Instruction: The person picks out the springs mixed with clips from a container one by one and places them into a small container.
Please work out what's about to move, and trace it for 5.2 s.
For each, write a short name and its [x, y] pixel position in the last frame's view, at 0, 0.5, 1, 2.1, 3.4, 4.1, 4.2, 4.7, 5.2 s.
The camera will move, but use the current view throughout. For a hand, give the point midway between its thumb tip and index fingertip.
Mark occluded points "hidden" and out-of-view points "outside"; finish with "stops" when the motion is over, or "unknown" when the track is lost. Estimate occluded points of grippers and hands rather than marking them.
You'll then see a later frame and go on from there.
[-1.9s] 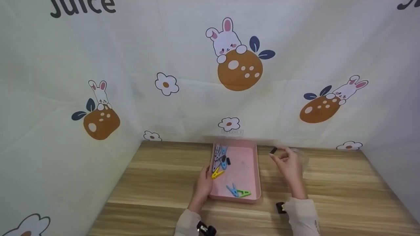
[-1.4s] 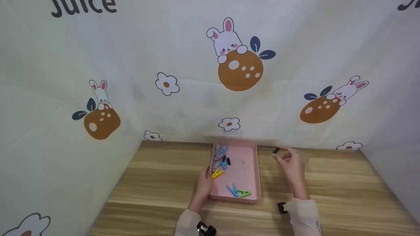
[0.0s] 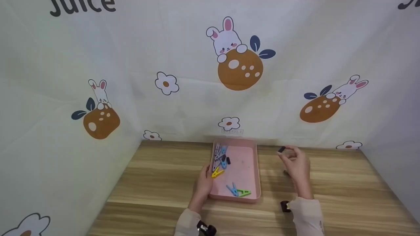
small black spring: [282, 149] [284, 150] [286, 150] [292, 150] [297, 152] [298, 154] stops
right hand: [279, 152] [282, 152] [284, 152] [289, 152] [295, 154] [295, 156] stops

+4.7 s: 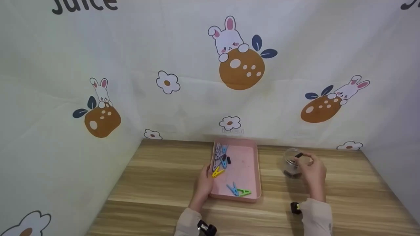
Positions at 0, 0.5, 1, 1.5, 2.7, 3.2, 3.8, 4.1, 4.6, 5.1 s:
right hand: [297, 158] [297, 159] [297, 158] [298, 156] [294, 155] [292, 154] [287, 154] [286, 154] [284, 154] [282, 154]

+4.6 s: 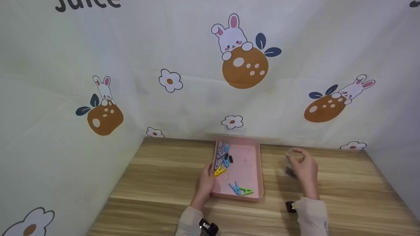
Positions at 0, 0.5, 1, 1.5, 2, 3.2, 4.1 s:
right hand: [287, 153] [285, 153] [283, 153] [282, 153] [280, 153] [277, 153] [275, 153]

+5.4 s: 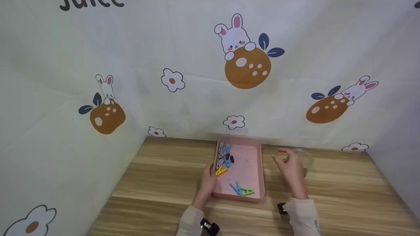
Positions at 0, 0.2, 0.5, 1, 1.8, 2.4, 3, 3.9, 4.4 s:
right hand: [272, 154] [272, 154] [271, 154] [270, 155] [266, 155] [260, 156] [257, 158] [253, 157] [248, 157]

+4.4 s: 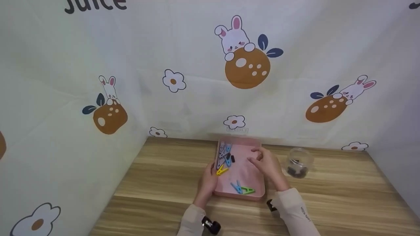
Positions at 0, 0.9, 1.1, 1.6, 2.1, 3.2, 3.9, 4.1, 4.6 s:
right hand: [248, 156] [242, 157] [241, 157] [238, 158] [236, 158] [233, 160] stops

